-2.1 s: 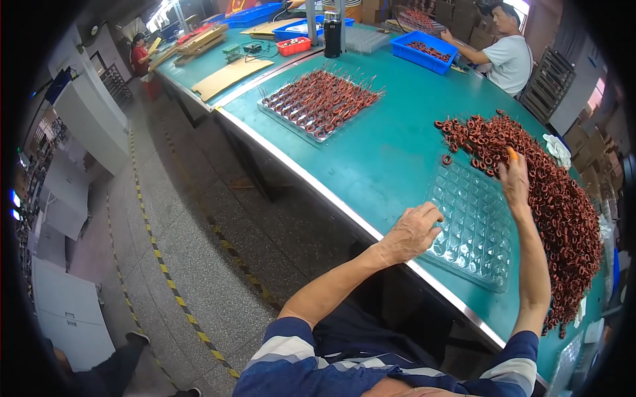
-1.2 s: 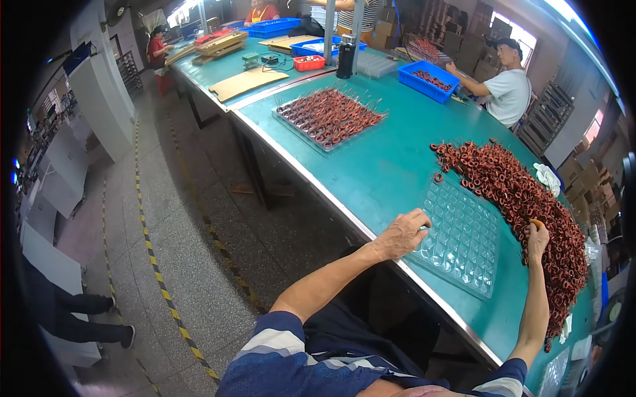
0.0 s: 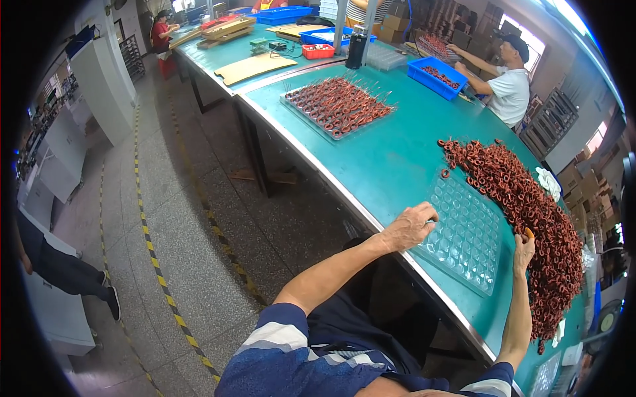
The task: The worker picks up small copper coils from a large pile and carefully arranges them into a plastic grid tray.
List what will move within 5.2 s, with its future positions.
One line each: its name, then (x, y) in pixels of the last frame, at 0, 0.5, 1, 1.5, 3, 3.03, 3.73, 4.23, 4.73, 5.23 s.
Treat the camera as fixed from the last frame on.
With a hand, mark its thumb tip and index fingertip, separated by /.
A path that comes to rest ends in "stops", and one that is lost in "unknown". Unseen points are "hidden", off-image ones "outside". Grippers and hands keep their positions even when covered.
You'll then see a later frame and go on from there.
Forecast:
small copper coil: (520, 235) (508, 251) (505, 254) (477, 222) (469, 210) (466, 207) (452, 207) (453, 219) (451, 214) (462, 206)
left hand: (433, 225)/(434, 220) (431, 224)/(433, 219) (429, 224)/(431, 219) (472, 229)/(473, 208) (463, 201)/(467, 205) (463, 200)/(465, 204) (453, 208)/(455, 196) (458, 211)/(460, 221) (455, 218)/(460, 217) (463, 209)/(461, 193)
right hand: (518, 236)/(525, 230) (503, 248)/(511, 238) (508, 246)/(511, 241) (491, 204)/(486, 200) (480, 204)/(472, 203) (479, 202)/(471, 201) (475, 206)/(465, 208) (475, 202)/(467, 204) (469, 216)/(469, 210) (474, 205)/(460, 213)

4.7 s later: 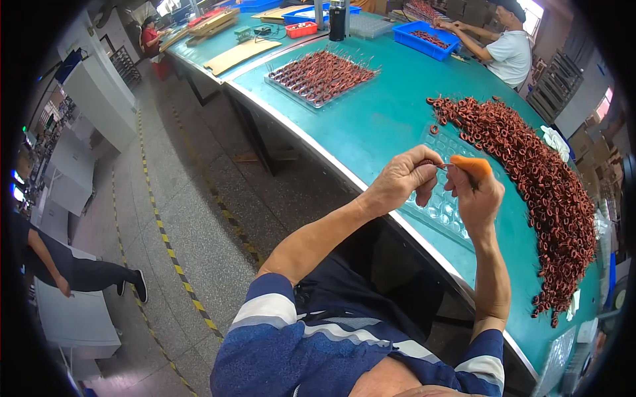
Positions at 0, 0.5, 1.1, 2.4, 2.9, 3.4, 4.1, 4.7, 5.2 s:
small copper coil: (428, 165) (437, 155) hidden (414, 162) (408, 160) (458, 139) (431, 144) stops
left hand: (434, 169)/(442, 168) (442, 159)/(439, 143) (419, 177)/(424, 174) (426, 162)/(435, 156) (424, 161)/(423, 152) (413, 183)/(414, 156) (409, 181)/(412, 162) (406, 171)/(408, 156) (407, 171)/(409, 157)
right hand: (451, 167)/(451, 161) (454, 154)/(442, 165) (440, 165)/(439, 176) (440, 157)/(433, 146) (441, 152)/(432, 153) (468, 129)/(465, 132) (467, 142)/(470, 141) (499, 262)/(503, 254) (499, 260)/(501, 253)

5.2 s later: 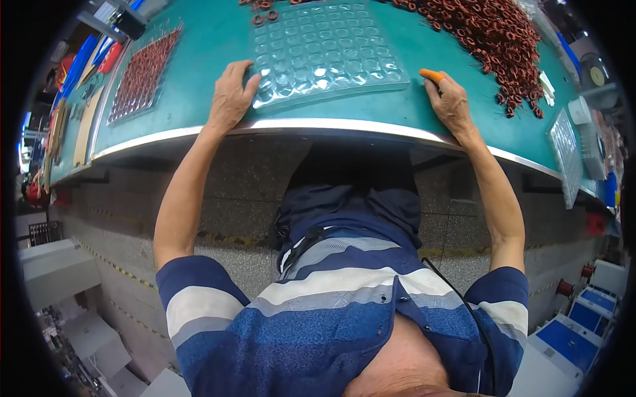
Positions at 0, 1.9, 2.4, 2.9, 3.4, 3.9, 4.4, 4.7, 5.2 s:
left hand: (258, 75)/(251, 62) (308, 94)/(307, 71) (270, 103)/(265, 82) (269, 107)/(264, 84) (270, 105)/(266, 83) (269, 107)/(264, 84) (263, 103)/(257, 83) stops
right hand: (427, 81)/(424, 74) outside outside/(280, 3) (263, 4)/(269, 12) (256, 0)/(263, 12) outside/(254, 15) (452, 255)/(444, 261) (478, 81)/(485, 69) (472, 65)/(477, 64)

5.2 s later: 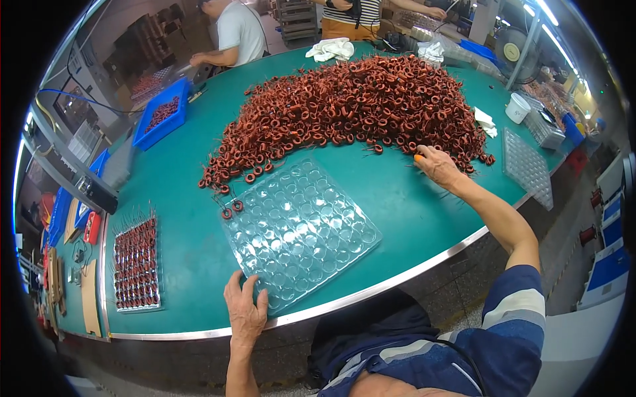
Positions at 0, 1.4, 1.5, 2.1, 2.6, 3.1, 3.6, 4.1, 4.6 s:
small copper coil: hidden (322, 252) (313, 257) (315, 250) (319, 261) (314, 252) (316, 253) (315, 260) (311, 243)
left hand: (264, 293)/(253, 278) (308, 247)/(321, 236) (308, 250)/(315, 242) (322, 250)/(318, 238) (310, 257)/(319, 254) (324, 253)/(322, 238) (317, 250)/(326, 252) (324, 259)/(326, 248) (318, 242)/(321, 233)
right hand: (418, 165)/(421, 161) (333, 224)/(325, 227) (338, 212)/(324, 216) (335, 248)/(333, 243) (338, 243)/(332, 243) (341, 237)/(331, 235) (341, 225)/(334, 224) (340, 233)/(333, 236) (349, 229)/(341, 232)

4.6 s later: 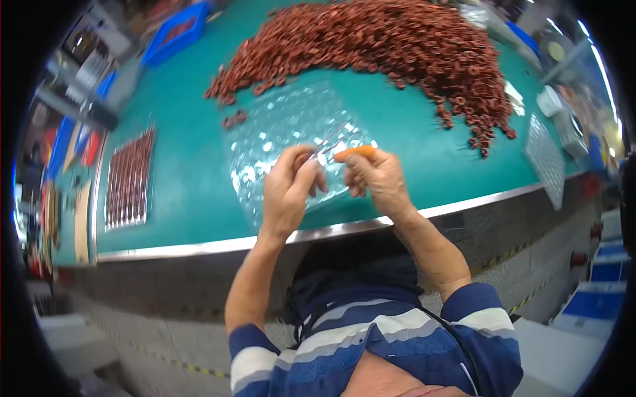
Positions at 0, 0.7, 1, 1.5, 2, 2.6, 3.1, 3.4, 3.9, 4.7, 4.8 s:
small copper coil: (304, 162) (328, 182) (297, 163) (288, 165) (273, 176) (280, 179) (336, 160) (303, 137) (250, 113) (253, 116) (259, 115)
clear plastic grid tray: (295, 149) (295, 149) (295, 149) (295, 149) (295, 149) (295, 149) (295, 149) (295, 149) (289, 164) (289, 165) (300, 168)
left hand: (312, 161)/(317, 154) (333, 197)/(323, 183) (314, 167)/(302, 158) (285, 166)/(291, 151) (277, 173)/(285, 169) (282, 177)/(288, 171) (229, 182)/(223, 162) (225, 186)/(208, 166) (227, 193)/(211, 170) (234, 184)/(219, 159) (238, 185)/(225, 160)
right hand: (347, 155)/(338, 158) (338, 167)/(334, 178) (322, 156)/(325, 159) (301, 155)/(296, 136) (302, 160)/(303, 144) (287, 175)/(286, 162) (345, 165)/(343, 159) (316, 126)/(312, 117) (246, 109)/(244, 105) (257, 105)/(253, 101) (260, 107)/(253, 103)

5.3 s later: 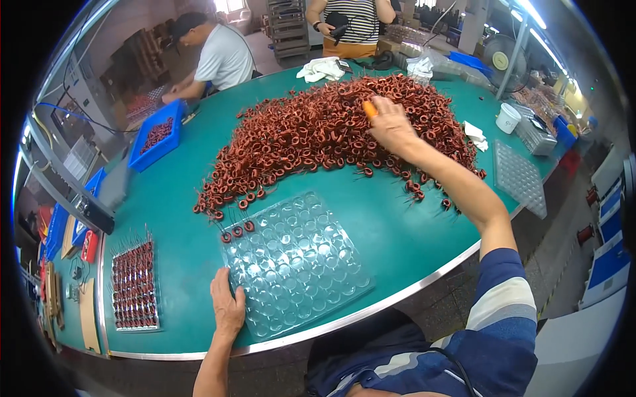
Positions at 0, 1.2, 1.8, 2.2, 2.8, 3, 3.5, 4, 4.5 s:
small copper coil: hidden (372, 143) (322, 197) (334, 197) (345, 211) (330, 219) (317, 232) (310, 242) (311, 229)
left hand: (238, 291)/(225, 270) (293, 223)/(277, 199) (330, 204)/(315, 185) (332, 190)/(337, 185) (349, 213)/(350, 210) (325, 205)/(331, 210) (321, 227)/(327, 223) (308, 237)/(315, 229) (325, 232)/(321, 219)
right hand: (376, 122)/(372, 104) (376, 125)/(370, 121) (346, 169)/(341, 165) (361, 180)/(363, 144) (353, 192)/(346, 190) (344, 213)/(343, 211) (336, 211)/(335, 210) (331, 230)/(331, 220) (341, 223)/(331, 220)

